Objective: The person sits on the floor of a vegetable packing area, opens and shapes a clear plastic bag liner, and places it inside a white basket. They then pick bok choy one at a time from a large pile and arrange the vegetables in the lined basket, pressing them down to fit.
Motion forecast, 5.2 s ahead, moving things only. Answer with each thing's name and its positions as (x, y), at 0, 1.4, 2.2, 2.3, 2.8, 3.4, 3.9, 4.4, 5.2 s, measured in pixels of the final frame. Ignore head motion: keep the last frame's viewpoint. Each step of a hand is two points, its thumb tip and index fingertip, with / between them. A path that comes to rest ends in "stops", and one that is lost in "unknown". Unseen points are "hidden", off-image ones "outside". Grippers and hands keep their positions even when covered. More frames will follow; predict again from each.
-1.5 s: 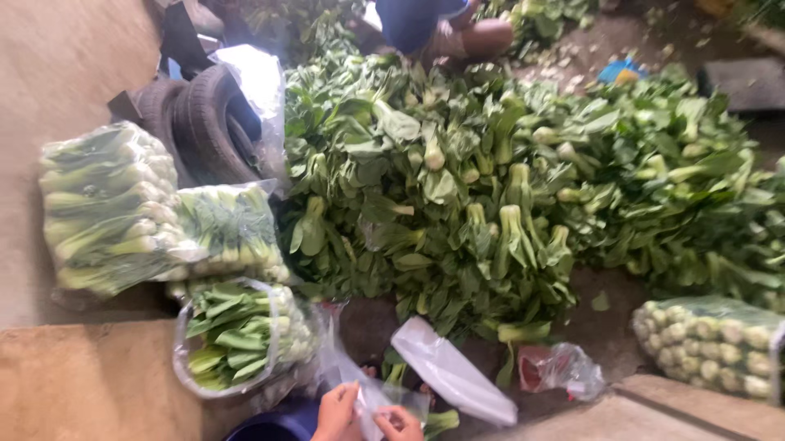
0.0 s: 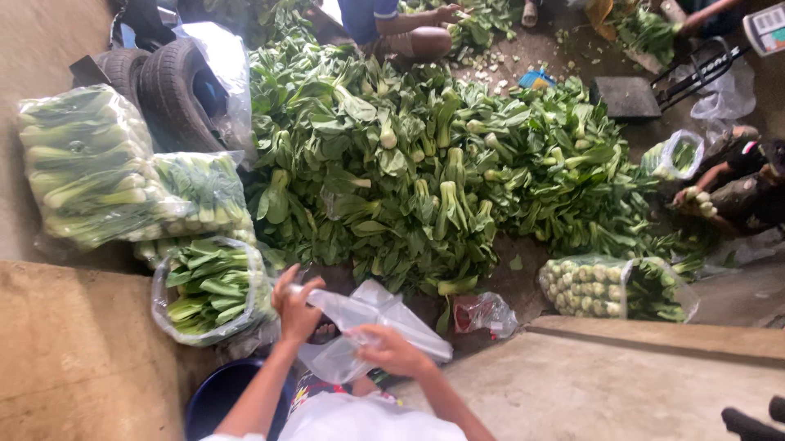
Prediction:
clear plastic bag liner: (341, 333) (365, 309) (215, 285) (181, 277) (244, 279) (292, 295) (385, 314) (378, 305) (385, 296)
left hand: (326, 297)/(314, 279) (260, 290)/(260, 240) (19, 206)/(40, 210) outside/(7, 202) (43, 177)/(57, 181) (403, 306)/(400, 288) (372, 289)/(382, 276) (371, 288)/(366, 258) (358, 295)/(361, 280)
right hand: (360, 350)/(352, 336) (485, 266)/(467, 281) (411, 319)/(411, 311) (424, 317)/(422, 309) (491, 328)/(489, 329) (415, 284)/(411, 283) (410, 307)/(416, 296) (398, 299)/(401, 285) (421, 272)/(422, 268)

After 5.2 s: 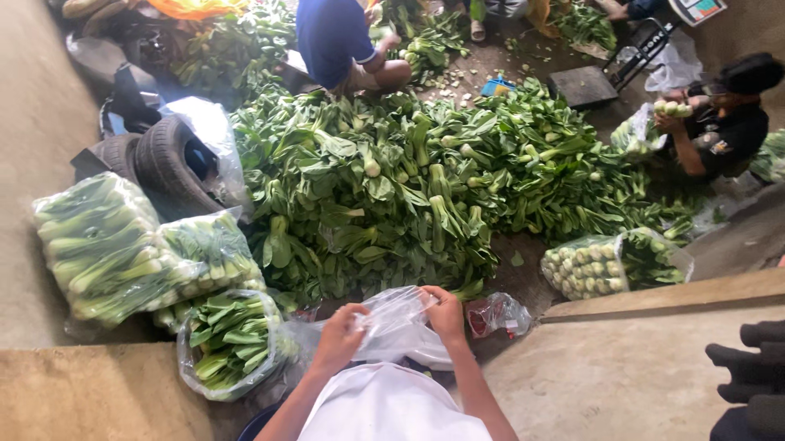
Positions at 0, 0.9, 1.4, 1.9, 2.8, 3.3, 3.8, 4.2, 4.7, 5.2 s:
clear plastic bag liner: (390, 323) (353, 327) (349, 323) (335, 323) (367, 337) (373, 340) (380, 341) (386, 340) (388, 338) (396, 338)
left hand: (365, 329)/(365, 313) (322, 297)/(318, 288) (298, 293)/(298, 283) (243, 295)/(233, 291) (261, 310)/(274, 315) (271, 318)/(259, 307) (296, 324)/(298, 327) (296, 322)/(285, 312) (306, 311)/(312, 312) (313, 324)/(305, 324)
right hand: (420, 294)/(420, 290) (397, 324)/(404, 318) (411, 302)/(413, 305) (429, 318)/(430, 310) (474, 306)/(471, 301) (463, 316)/(470, 305) (459, 313)/(455, 301) (464, 316)/(470, 295) (472, 310)/(475, 298) (481, 309)/(483, 296)

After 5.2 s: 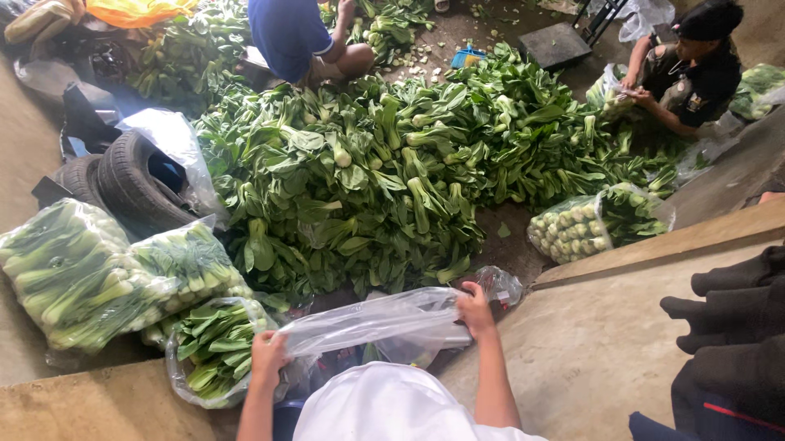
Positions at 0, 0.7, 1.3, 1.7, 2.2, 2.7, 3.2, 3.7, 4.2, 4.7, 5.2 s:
clear plastic bag liner: (374, 325) (365, 335) (346, 318) (325, 318) (315, 316) (344, 314) (391, 315) (399, 310) (391, 305) (386, 298) (395, 289)
left hand: (289, 322)/(282, 323) (267, 337)/(281, 335) (247, 321)/(239, 316) (229, 308)/(233, 310) (221, 310)/(211, 303) (254, 295)/(261, 290) (307, 281)/(297, 272) (317, 270)/(324, 270) (315, 272)/(317, 268) (304, 252)/(301, 246) (296, 249)/(305, 247)
right hand: (456, 285)/(458, 272) (442, 274)/(435, 265) (442, 284)/(449, 276) (413, 293)/(415, 281) (417, 292)/(423, 282) (430, 296)/(434, 286) (485, 297)/(494, 289) (487, 300)/(493, 290) (484, 299)/(497, 284) (481, 295)/(496, 287) (503, 300)/(503, 288)

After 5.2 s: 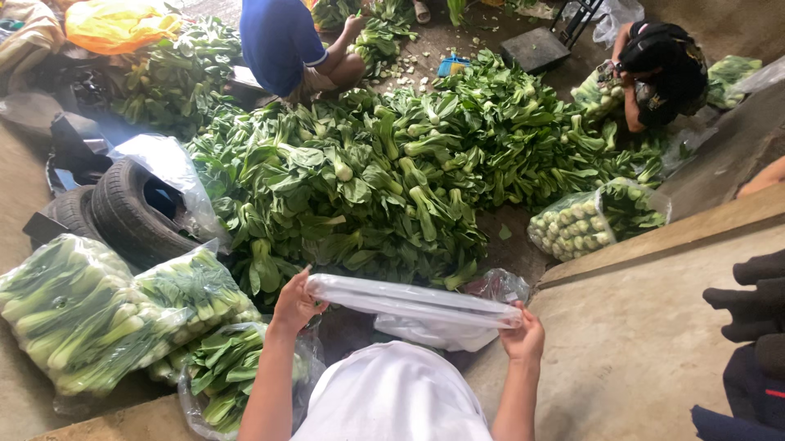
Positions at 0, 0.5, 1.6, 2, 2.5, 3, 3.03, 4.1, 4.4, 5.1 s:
clear plastic bag liner: (413, 304) (410, 308) (394, 327) (394, 337) (395, 303) (395, 301) (395, 301) (391, 314) stops
left hand: (309, 271)/(318, 268) (308, 285)/(302, 280) (299, 326)/(289, 314) (321, 331)/(316, 323) (341, 292)/(338, 283) (334, 292)/(332, 285) (334, 292)/(332, 286) (328, 313)/(326, 307) (320, 314)/(318, 313) (316, 302)/(323, 298)
right hand: (522, 307)/(520, 294) (514, 307)/(513, 298) (501, 340)/(502, 331) (470, 347)/(472, 343) (453, 307)/(454, 299) (460, 301)/(460, 296) (461, 302)/(461, 296) (458, 312)/(463, 299) (464, 317)/(465, 310) (464, 305)/(457, 290)

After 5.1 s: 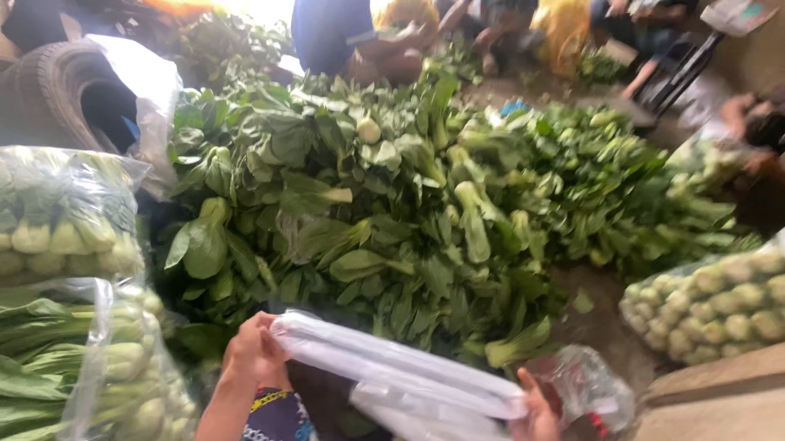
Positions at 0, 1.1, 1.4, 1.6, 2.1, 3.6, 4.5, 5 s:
clear plastic bag liner: (395, 365) (421, 358) (429, 372) (424, 380) (429, 387) (409, 399) (402, 388) (417, 381)
left hand: (274, 312)/(289, 310) (312, 332)/(312, 318) (318, 330)/(330, 328) (311, 327)/(322, 332) (318, 346)/(326, 337) (286, 352)/(302, 342) (282, 342)/(274, 347) (306, 341)/(309, 334)
right hand: (525, 386)/(514, 356) (535, 401)/(543, 397) (552, 412)/(565, 399) (549, 422)/(555, 400) outside/(582, 425) outside/(564, 413) (540, 438)/(544, 435) (541, 427)/(558, 420)

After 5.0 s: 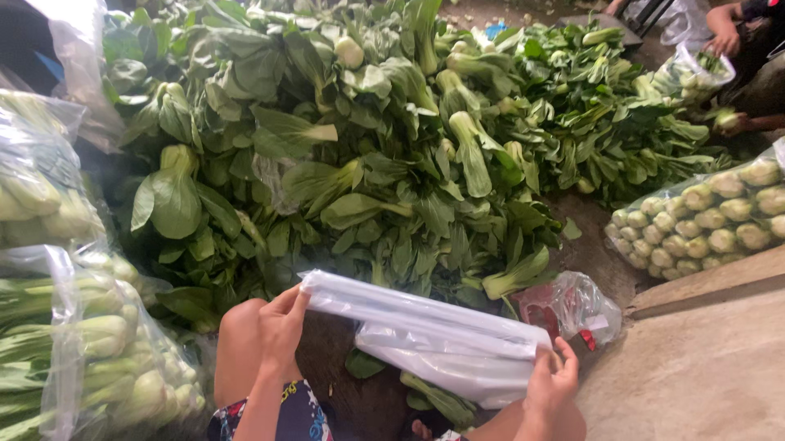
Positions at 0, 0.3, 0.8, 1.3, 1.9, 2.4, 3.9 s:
clear plastic bag liner: (423, 318) (418, 338) (429, 329) (411, 305) (414, 337) (429, 330) (418, 344)
left hand: (305, 291)/(306, 283) (288, 299)/(306, 300) (310, 297)/(306, 288) (280, 281)/(270, 290) (289, 297)/(304, 295) (312, 310)/(310, 296) (269, 288)/(288, 290)
right hand: (542, 347)/(557, 339) (551, 356)/(551, 335) (555, 357)/(586, 338) (547, 344)/(551, 348) (553, 359)/(559, 335) (561, 358)/(583, 341) (574, 368)/(571, 342)

